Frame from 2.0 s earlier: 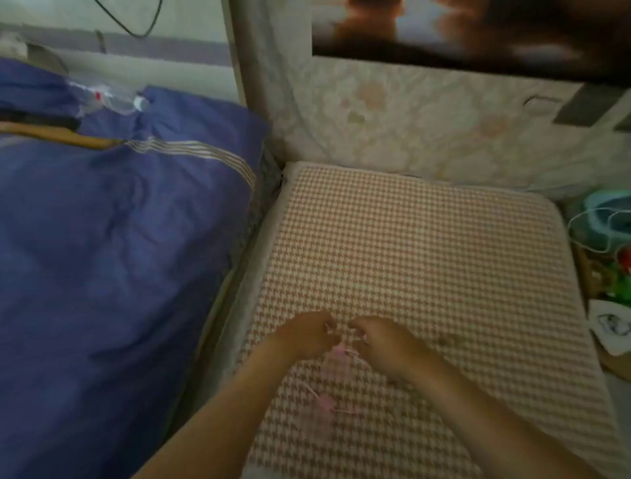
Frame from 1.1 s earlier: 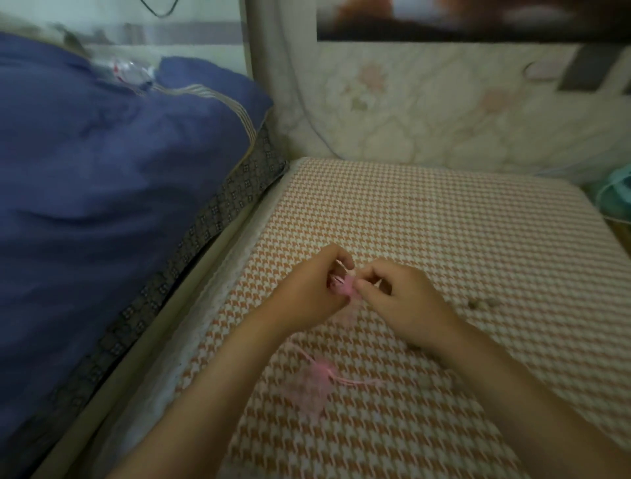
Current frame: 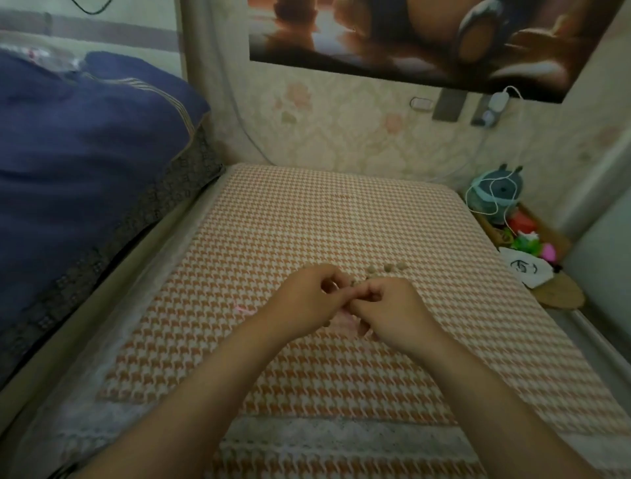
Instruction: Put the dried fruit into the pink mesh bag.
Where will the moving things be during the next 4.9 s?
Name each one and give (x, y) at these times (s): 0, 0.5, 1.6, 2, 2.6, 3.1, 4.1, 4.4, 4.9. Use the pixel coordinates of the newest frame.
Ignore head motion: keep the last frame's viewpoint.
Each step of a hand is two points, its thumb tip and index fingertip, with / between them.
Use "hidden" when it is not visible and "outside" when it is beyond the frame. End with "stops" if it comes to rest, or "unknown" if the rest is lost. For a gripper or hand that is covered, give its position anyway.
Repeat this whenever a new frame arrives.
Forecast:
pink mesh drawstring bag: (344, 322) (323, 320) (319, 350) (315, 339) (311, 308) (290, 314) (284, 300) (301, 313) (306, 311)
pink mesh drawstring bag: (262, 345) (262, 345) (262, 345) (262, 345) (262, 294) hidden hidden (246, 296) (246, 296)
left hand: (358, 287)/(350, 294) (313, 299)/(324, 304) (320, 310)/(310, 326) (308, 312)/(318, 309) (263, 291)/(263, 272) (283, 289)/(295, 290) (282, 283)/(287, 286) (298, 294)/(304, 294) (313, 280)/(303, 297)
right hand: (346, 300)/(341, 305) (330, 298)/(328, 296) (331, 332)/(343, 333) (331, 327)/(339, 332) (332, 305)/(329, 309) (306, 295)/(299, 295) (308, 256)/(305, 249) (296, 290)/(298, 284) (350, 308)/(344, 300)

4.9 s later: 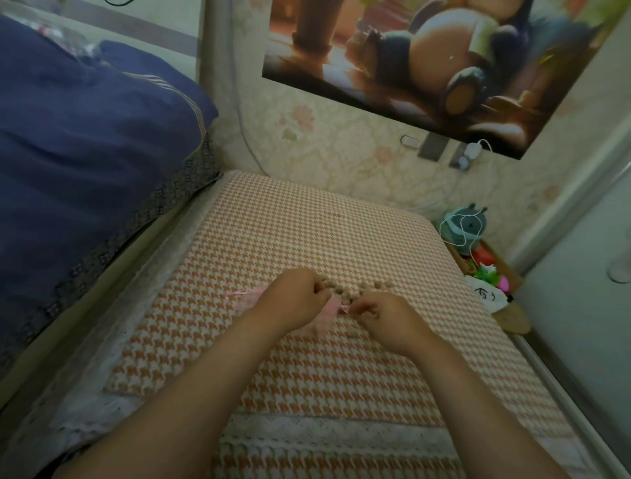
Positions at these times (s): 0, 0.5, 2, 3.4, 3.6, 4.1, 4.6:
pink mesh drawstring bag: (323, 316) (329, 319) (349, 324) (376, 320) stops
left hand: (327, 288)/(315, 304) (327, 300)/(333, 291) (354, 304)/(357, 300) (345, 295)/(353, 296) (338, 303)/(345, 304) (371, 276)/(369, 271) (387, 301)/(388, 299)
right hand: (353, 317)/(348, 310) (357, 304)/(357, 300) (371, 314)/(369, 309) (387, 305)/(383, 308) (386, 302)/(380, 306) stops

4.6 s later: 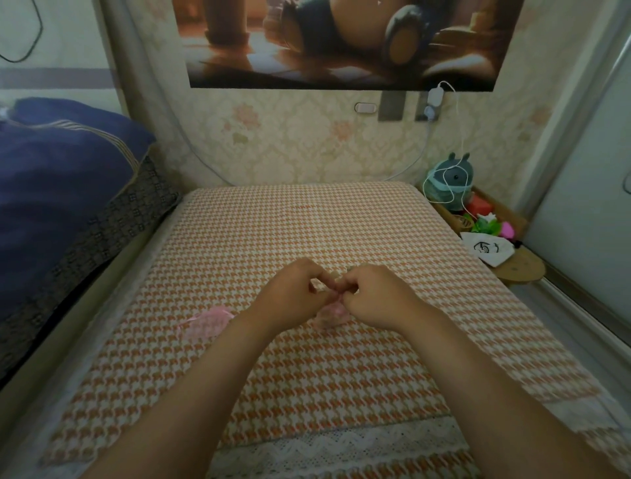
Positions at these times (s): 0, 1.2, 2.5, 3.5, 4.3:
pink mesh drawstring bag: (333, 313) (332, 308) (335, 308) (308, 311) (309, 313)
left hand: (338, 292)/(338, 289) (331, 277)/(330, 271) (326, 288)/(333, 291) (304, 293)/(310, 288) (308, 292)/(313, 284)
right hand: (340, 294)/(330, 296) (346, 291)/(329, 294) (360, 309)/(358, 306) (306, 285)/(300, 282) (333, 283)/(332, 278)

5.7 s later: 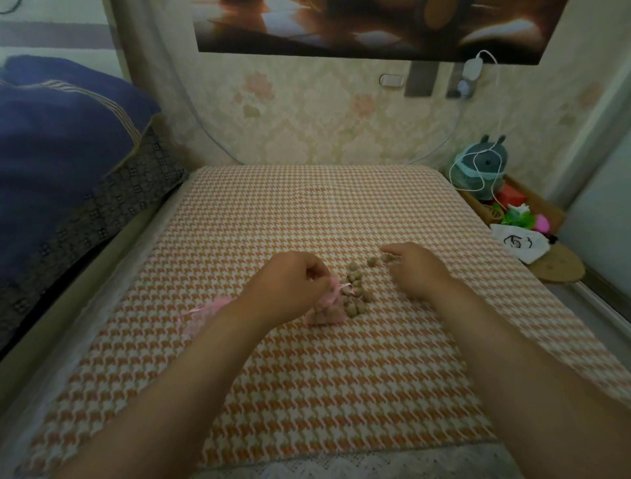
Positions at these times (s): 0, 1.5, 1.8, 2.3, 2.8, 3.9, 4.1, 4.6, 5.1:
left hand: (327, 275)/(330, 278) (289, 254)/(301, 251) (293, 266)/(307, 250) (298, 263)/(300, 250) (336, 273)/(336, 267) (304, 276)/(307, 269) (311, 261)/(307, 254) (339, 282)/(341, 273) (339, 280)/(337, 276)
right hand: (390, 260)/(381, 247) (325, 279)/(320, 288) (328, 278)/(319, 286) (331, 278)/(319, 280) (343, 282)/(330, 286) (334, 281)/(323, 284) (335, 278)/(322, 282) (344, 281)/(331, 286) (344, 281)/(329, 287)

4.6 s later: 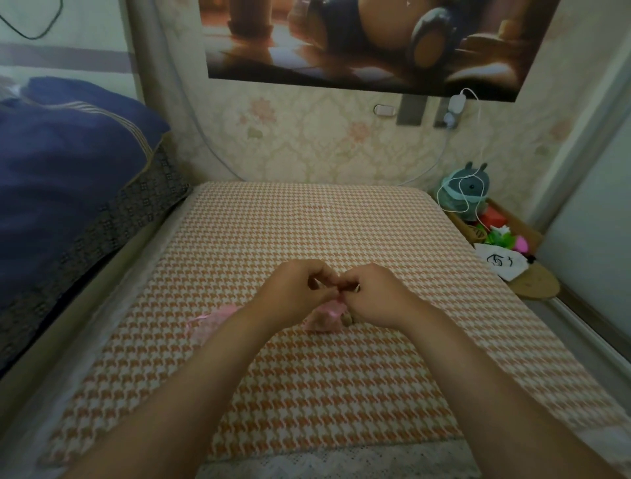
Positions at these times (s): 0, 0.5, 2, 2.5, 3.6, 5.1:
pink mesh drawstring bag: (326, 315) (327, 314) (324, 310) (308, 319) (302, 312) (294, 313)
left hand: (337, 292)/(340, 283) (338, 290)/(336, 287) (322, 289)/(326, 291) (308, 297)/(311, 294) (289, 286)/(298, 288) (297, 298)/(299, 286)
right hand: (342, 292)/(330, 296) (341, 292)/(328, 296) (368, 281)/(359, 281) (357, 287)/(353, 283) (326, 270)/(318, 268) (291, 285)/(293, 280)

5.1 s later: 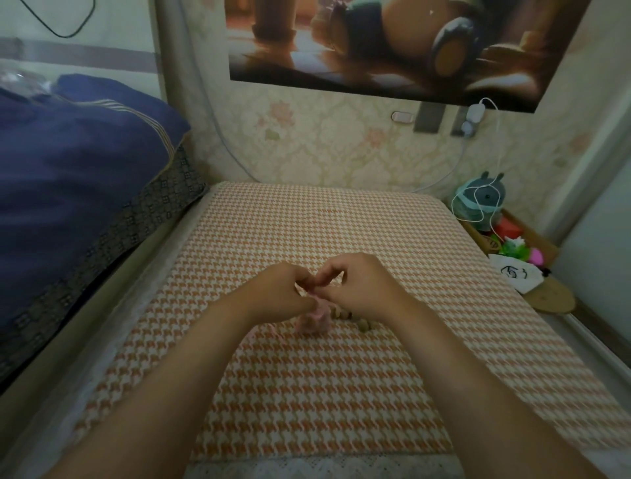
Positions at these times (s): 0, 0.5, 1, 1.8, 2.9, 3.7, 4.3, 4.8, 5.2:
pink mesh drawstring bag: (314, 316) (314, 315) (332, 310) (336, 311) (340, 307) (333, 313) (336, 313) (340, 316) (341, 317)
left hand: (317, 301)/(319, 289) (319, 286)/(323, 285) (316, 299)/(336, 299) (337, 277)/(336, 274) (350, 324)/(341, 304) (298, 294)/(319, 281) (318, 304)/(320, 303) (345, 285)/(344, 277) (345, 289)/(343, 301)
right hand: (312, 288)/(314, 283) (324, 290)/(326, 303) (334, 286)/(342, 303) (343, 289)/(340, 300) (349, 300)/(337, 294) (350, 302)/(340, 303) (354, 300)/(343, 301) (347, 305)/(344, 304) (352, 303)/(348, 302)

